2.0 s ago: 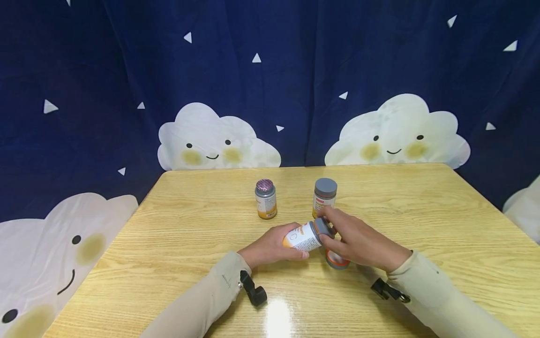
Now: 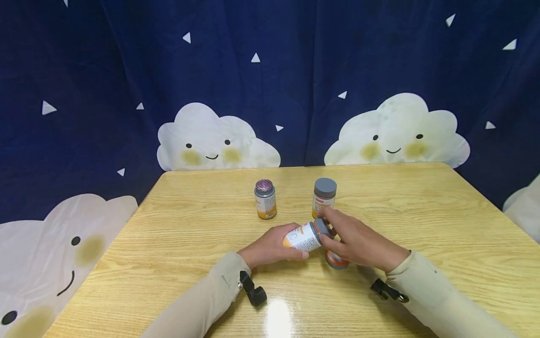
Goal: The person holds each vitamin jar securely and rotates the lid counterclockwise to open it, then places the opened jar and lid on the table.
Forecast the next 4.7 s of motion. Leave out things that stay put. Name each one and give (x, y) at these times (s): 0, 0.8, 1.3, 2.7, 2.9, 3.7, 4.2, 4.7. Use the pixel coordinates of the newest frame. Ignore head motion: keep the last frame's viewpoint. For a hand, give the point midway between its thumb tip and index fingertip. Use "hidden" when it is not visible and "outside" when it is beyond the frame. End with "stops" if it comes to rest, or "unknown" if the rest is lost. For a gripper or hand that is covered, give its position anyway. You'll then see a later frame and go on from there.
gray lid with orange inner rim: (321, 229) (322, 229) (321, 229) (323, 233) (323, 233) (322, 230) (322, 229) (332, 221)

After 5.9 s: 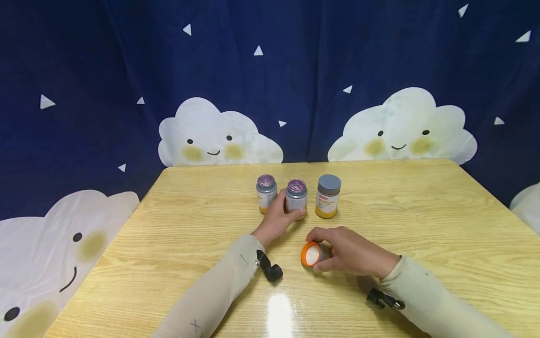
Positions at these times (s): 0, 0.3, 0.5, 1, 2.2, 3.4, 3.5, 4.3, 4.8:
vitamin jar without foil seal: (327, 201) (327, 201) (327, 201) (327, 201) (329, 201) (306, 229) stops
gray lid with orange inner rim: (329, 183) (329, 183) (329, 183) (329, 183) (330, 184) (312, 212) (317, 217) (327, 223) (327, 224)
left hand: (302, 200) (297, 194) (292, 194) (295, 203) (336, 198) (314, 227) (315, 229) (317, 234) (316, 235)
right hand: (312, 258) (314, 260) (314, 261) (316, 261) (334, 245) (321, 227) (321, 221) (327, 227) (327, 230)

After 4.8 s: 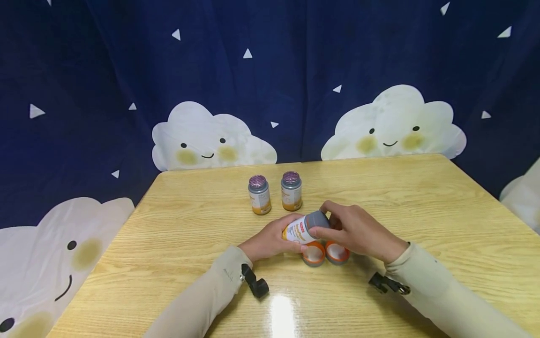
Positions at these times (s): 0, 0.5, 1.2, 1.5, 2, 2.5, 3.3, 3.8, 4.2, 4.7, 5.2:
right hand: (319, 228) (317, 228) (314, 229) (315, 221) (318, 226) (320, 220) (320, 217) (320, 222) (320, 217) (321, 222) (317, 219)

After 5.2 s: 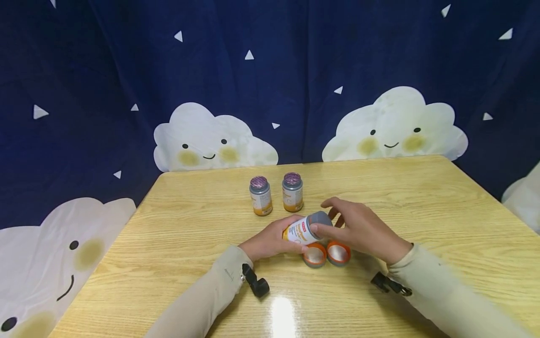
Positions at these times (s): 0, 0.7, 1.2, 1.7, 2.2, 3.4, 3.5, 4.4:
vitamin jar without foil seal: (300, 231) (301, 232) (301, 230) (302, 229) (300, 225) (249, 219) (247, 218) (239, 204)
gray lid with orange inner rim: (320, 223) (321, 224) (326, 221) (330, 217) (341, 219) (361, 245) stops
left hand: (311, 235) (311, 235) (311, 235) (310, 234) (309, 230) (260, 221) (258, 219) (248, 207)
right hand: (319, 220) (316, 224) (321, 223) (326, 220) (338, 221) (360, 248) (360, 248) (363, 251)

